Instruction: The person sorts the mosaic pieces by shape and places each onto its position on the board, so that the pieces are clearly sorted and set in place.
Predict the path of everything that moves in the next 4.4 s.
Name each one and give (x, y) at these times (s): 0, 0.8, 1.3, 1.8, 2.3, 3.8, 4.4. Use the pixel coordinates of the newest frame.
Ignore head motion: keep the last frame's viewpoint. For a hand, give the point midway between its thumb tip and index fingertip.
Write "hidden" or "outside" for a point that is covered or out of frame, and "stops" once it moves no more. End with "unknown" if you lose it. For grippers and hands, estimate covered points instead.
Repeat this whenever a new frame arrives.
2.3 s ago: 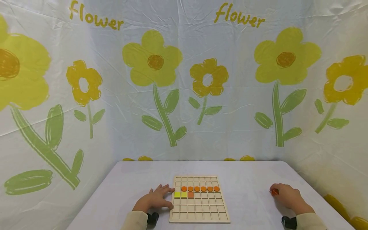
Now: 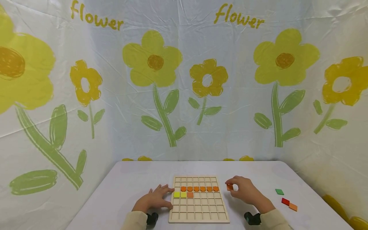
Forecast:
orange square tile: (229, 187) (213, 189) (205, 191) (198, 194) stops
right hand: (230, 190) (212, 192) (203, 193) (197, 197) (196, 197) (218, 198) (243, 197)

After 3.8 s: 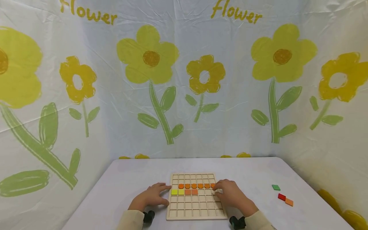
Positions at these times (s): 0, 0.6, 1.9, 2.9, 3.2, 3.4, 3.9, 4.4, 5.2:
orange square tile: (289, 201) (289, 201) hidden (287, 200) (280, 195) (275, 192) (252, 190) (232, 188) (213, 188)
right hand: (215, 195) (240, 193) (284, 199) (288, 206) (281, 201) (273, 198) (251, 194) (231, 191) (213, 191)

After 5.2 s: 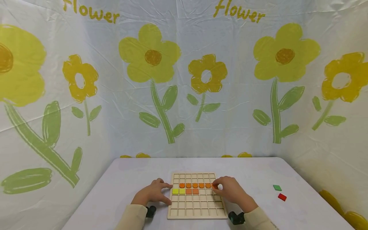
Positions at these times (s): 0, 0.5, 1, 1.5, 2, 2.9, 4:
orange square tile: (214, 188) (209, 188) (204, 189) (202, 191) stops
right hand: (214, 191) (207, 190) (203, 193) (202, 193) (201, 194) (204, 194) (235, 193)

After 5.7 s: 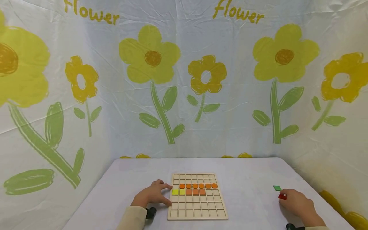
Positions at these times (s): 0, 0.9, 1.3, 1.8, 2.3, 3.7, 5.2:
red square tile: (282, 197) (281, 197) (278, 196) (270, 194) (260, 193) (228, 189) (210, 190)
right hand: (284, 202) (283, 202) (279, 201) (269, 199) (259, 196) (229, 193) (210, 193)

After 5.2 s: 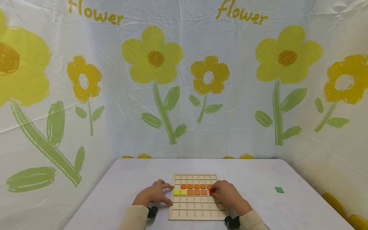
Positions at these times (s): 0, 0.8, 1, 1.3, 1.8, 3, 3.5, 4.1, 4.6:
right hand: (212, 194) (211, 194) (211, 194) (212, 194) (220, 194) (249, 191) (260, 190) (270, 189) (277, 191)

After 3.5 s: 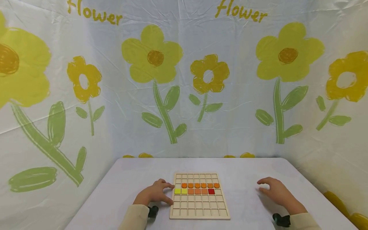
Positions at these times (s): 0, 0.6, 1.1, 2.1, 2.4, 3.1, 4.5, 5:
green square tile: (280, 188) (280, 188) (280, 188) (280, 190) (280, 190) (275, 190) (249, 189) (238, 189)
right hand: (260, 188) (271, 188) (278, 190) (281, 195) (281, 195) (277, 195) (251, 192) (241, 192)

